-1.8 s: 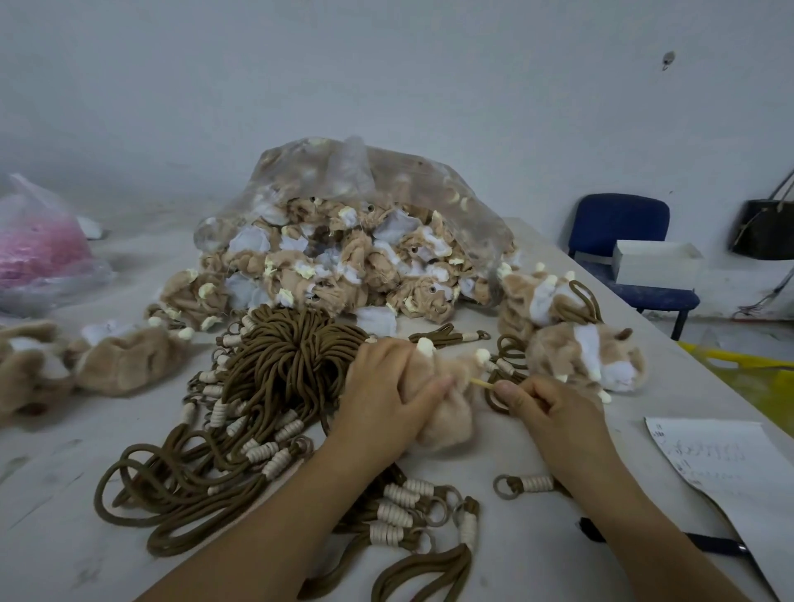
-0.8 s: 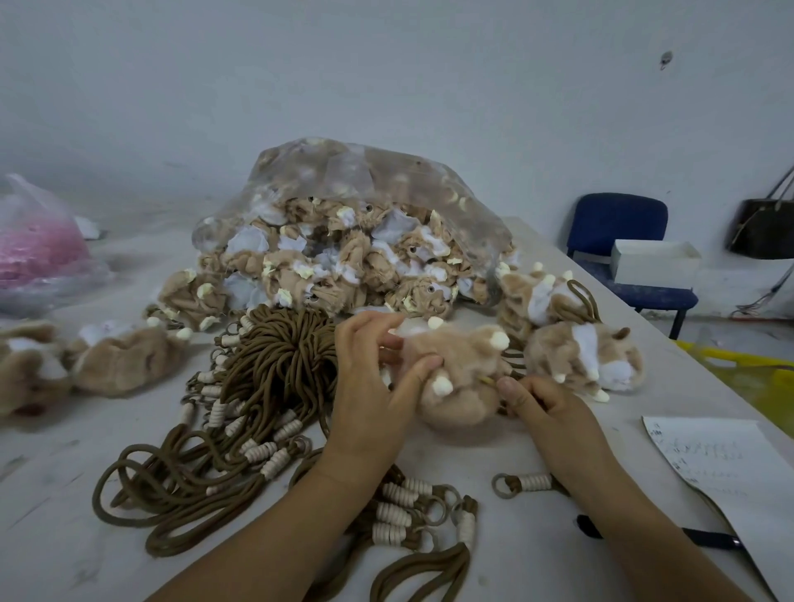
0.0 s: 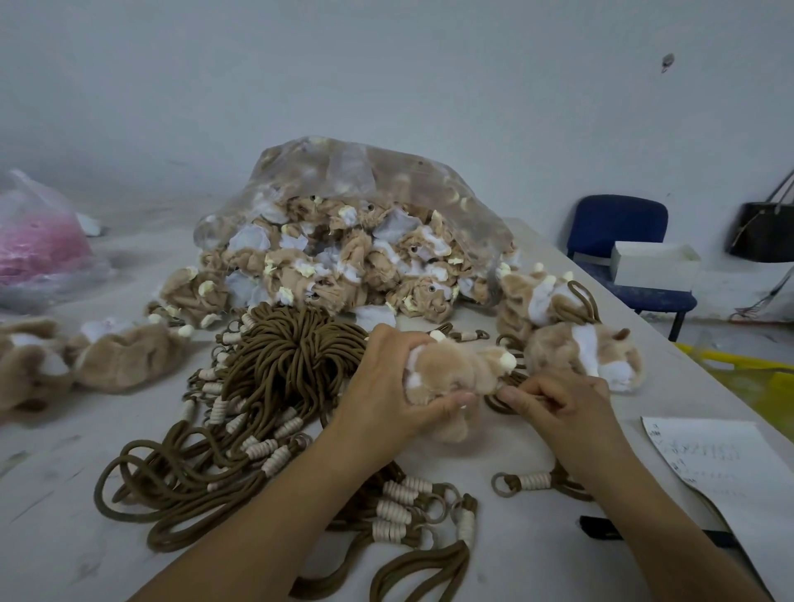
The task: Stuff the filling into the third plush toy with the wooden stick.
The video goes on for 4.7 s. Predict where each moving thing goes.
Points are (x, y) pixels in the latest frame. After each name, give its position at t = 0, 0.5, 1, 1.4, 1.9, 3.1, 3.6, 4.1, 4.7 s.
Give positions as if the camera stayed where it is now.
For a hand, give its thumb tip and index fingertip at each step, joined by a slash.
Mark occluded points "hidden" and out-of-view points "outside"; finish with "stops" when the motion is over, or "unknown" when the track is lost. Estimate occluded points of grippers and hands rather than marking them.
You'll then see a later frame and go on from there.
tan and white plush toy: (452, 379) (460, 381) (453, 388) (463, 386) (457, 378) (435, 377) (434, 371) (433, 374) (445, 384)
left hand: (472, 400)/(440, 345) (440, 349)/(445, 333) (453, 374)/(446, 313) (465, 378)/(447, 366) (438, 357)/(438, 348) (408, 348)/(417, 381) (402, 348)/(421, 372) (398, 345)/(398, 358) (432, 361)/(432, 364)
right hand: (504, 394)/(517, 414) (506, 386)/(504, 412) (509, 389)/(523, 414) (500, 392)/(486, 411) (511, 383)/(510, 411) (492, 390)/(510, 416) (493, 387)/(509, 420) (489, 383)/(504, 421) (475, 392)/(495, 425)

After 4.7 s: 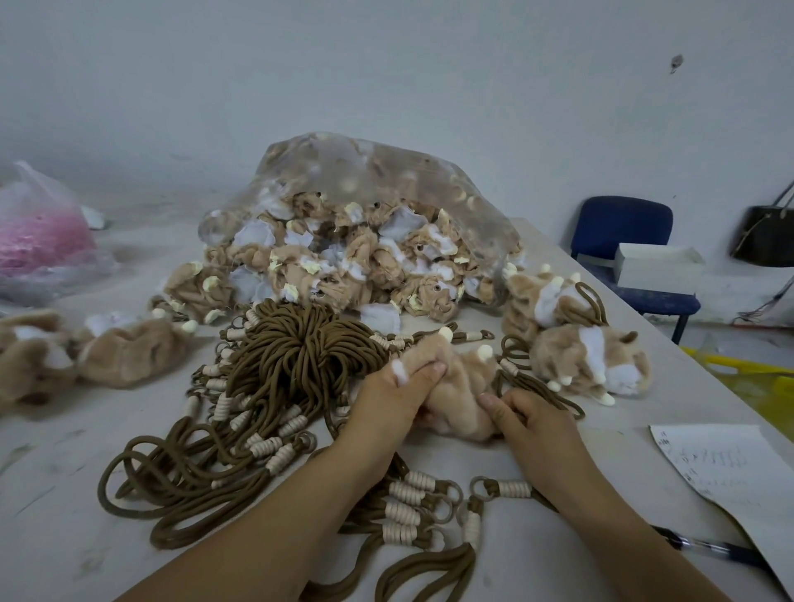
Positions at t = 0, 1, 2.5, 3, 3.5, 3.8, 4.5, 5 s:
tan and white plush toy: (452, 385) (436, 349) (456, 377) (451, 381) (468, 413) (466, 405) (465, 410) (452, 374)
left hand: (438, 362)/(438, 365) (418, 345)/(432, 353) (448, 353)/(429, 348) (420, 347)/(429, 358) (448, 363)/(456, 381) (444, 361)/(446, 374) (442, 362)/(455, 383) (431, 352)/(432, 349)
right hand: (481, 394)/(501, 427) (495, 386)/(511, 427) (493, 393)/(493, 420) (506, 390)/(507, 411) (491, 383)/(504, 419) (492, 396)/(507, 421) (496, 397)/(500, 421) (501, 389)/(504, 412)

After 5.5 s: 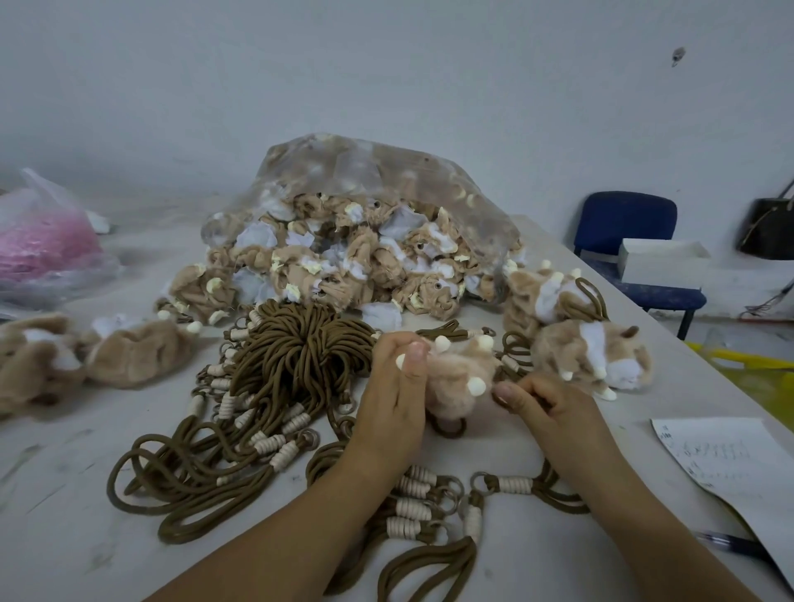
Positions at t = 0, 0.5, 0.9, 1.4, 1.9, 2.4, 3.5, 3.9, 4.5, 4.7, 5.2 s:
tan and white plush toy: (454, 376) (463, 381) (461, 372) (466, 377) (468, 360) (471, 362) (483, 372) (419, 337) (467, 354) (472, 358) (451, 349)
thin wooden stick: hidden hidden hidden hidden hidden hidden hidden (495, 384) (486, 404) stops
left hand: (415, 346)/(433, 349) (447, 358)/(444, 353) (421, 350)/(445, 346) (414, 350)/(453, 350) (449, 357)/(463, 353) (463, 362)/(466, 334) (447, 370)/(466, 338) (395, 340)/(400, 325) (443, 379)/(458, 368) (450, 379)/(465, 371) (421, 346)/(441, 342)
right hand: (504, 388)/(510, 411) (493, 388)/(504, 418) (510, 386)/(516, 413) (506, 389)/(515, 419) (517, 385)/(520, 408) (504, 384)/(507, 410) (529, 384)/(526, 406) (528, 379)/(545, 422) (503, 372)/(492, 403) (500, 371)/(501, 402) (501, 381)/(508, 404)

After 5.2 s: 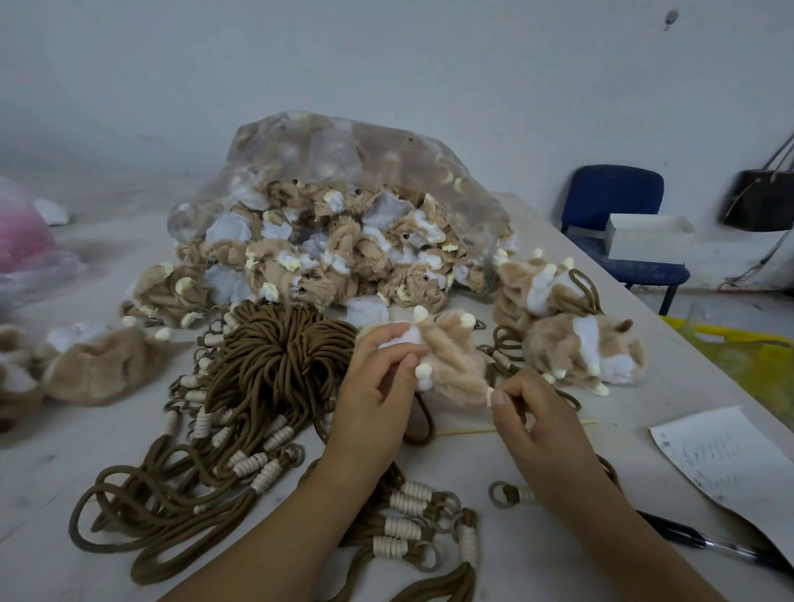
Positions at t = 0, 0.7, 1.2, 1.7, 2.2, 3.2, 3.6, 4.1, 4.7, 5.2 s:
tan and white plush toy: (440, 357) (452, 363) (463, 382) (479, 423) (474, 406) (464, 399) (461, 419) (445, 411) (474, 429) (454, 405)
left hand: (408, 353)/(430, 350) (420, 368)/(439, 352) (432, 381)/(445, 334) (452, 406)/(483, 355) (449, 389)/(461, 349) (431, 402)/(454, 325) (464, 398)/(466, 347) (435, 380)/(431, 374) (452, 413)/(457, 408) (433, 384)/(438, 378)
right hand: (494, 392)/(502, 415) (483, 395)/(497, 422) (517, 377)/(508, 395) (502, 379)/(499, 378) (509, 380)/(499, 369) (498, 385)/(500, 360) (475, 397)/(483, 398) (456, 408)/(456, 398) (498, 381)/(484, 368) (488, 390)/(487, 383)

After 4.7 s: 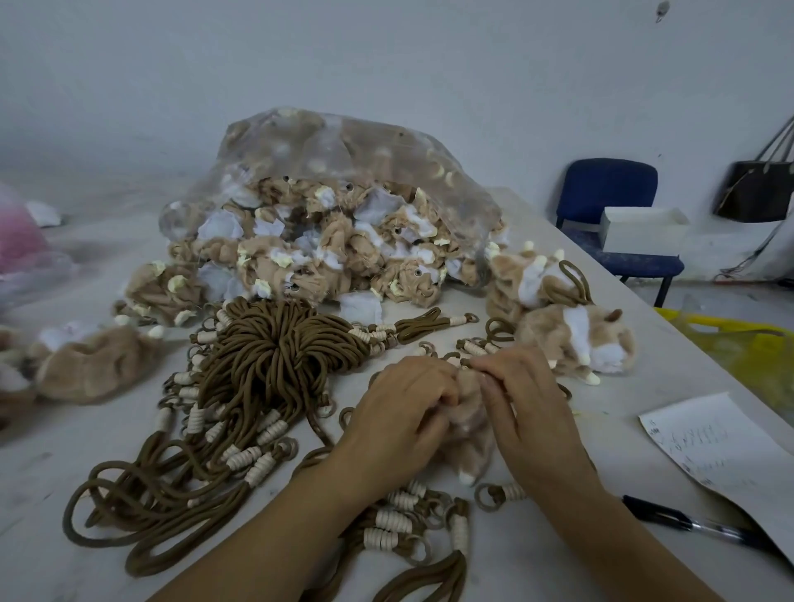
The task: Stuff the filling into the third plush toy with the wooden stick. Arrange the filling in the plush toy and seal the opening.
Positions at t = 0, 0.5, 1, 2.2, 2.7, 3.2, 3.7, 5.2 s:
tan and white plush toy: (464, 420) (444, 396) (443, 400) (539, 311) (533, 318) (533, 318) (542, 306) (570, 304)
brown rope lanyard: hidden hidden hidden (509, 382) (487, 383) (465, 383) (456, 404) (359, 390)
brown rope lanyard: hidden hidden hidden hidden hidden hidden (494, 349) (436, 359)
left hand: (442, 404)/(447, 399) (423, 375)/(428, 370) (420, 375)/(432, 343) (407, 368)/(413, 335) (416, 385)/(432, 383) (416, 385)/(433, 384) (431, 393)/(444, 382) (536, 364)/(533, 358)
right hand: (487, 371)/(474, 359) (477, 380)/(476, 373) (457, 397)/(466, 394) (548, 333)/(550, 327) (494, 390)/(492, 384) (466, 382)/(470, 349) (516, 352)/(498, 316) (596, 331)/(589, 323)

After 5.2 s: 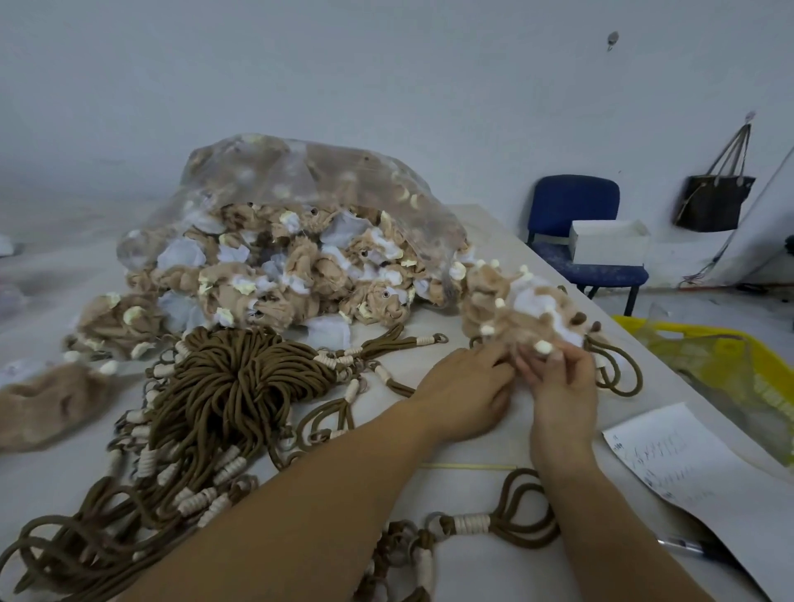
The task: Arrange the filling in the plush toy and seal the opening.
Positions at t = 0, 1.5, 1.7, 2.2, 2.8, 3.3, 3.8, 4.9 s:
tan and white plush toy: (531, 323) (515, 326) stops
unstuffed tan plush shell: hidden hidden hidden hidden hidden (243, 284) (386, 386) (378, 401)
brown rope lanyard: (399, 386) (394, 460) stops
brown rope lanyard: hidden (473, 394) (461, 394) (451, 365) (451, 395) (452, 395) (477, 398) (477, 398)
brown rope lanyard: (388, 343) (388, 343) (407, 342) (365, 358) (390, 368) (390, 368) hidden hidden
left hand: (502, 384)/(499, 378) (462, 365)/(464, 371) (409, 357)/(406, 330) (425, 379)/(430, 365) (310, 314)/(310, 319) (246, 283)/(253, 297) (356, 358)/(382, 338) (370, 402)/(374, 408)
right hand: (556, 349)/(549, 342) (502, 364)/(492, 360) (478, 372)/(468, 373) (434, 361)/(412, 374) (393, 397)/(396, 404) (392, 395)/(391, 392) (395, 372)/(390, 377) (369, 398)/(392, 370)

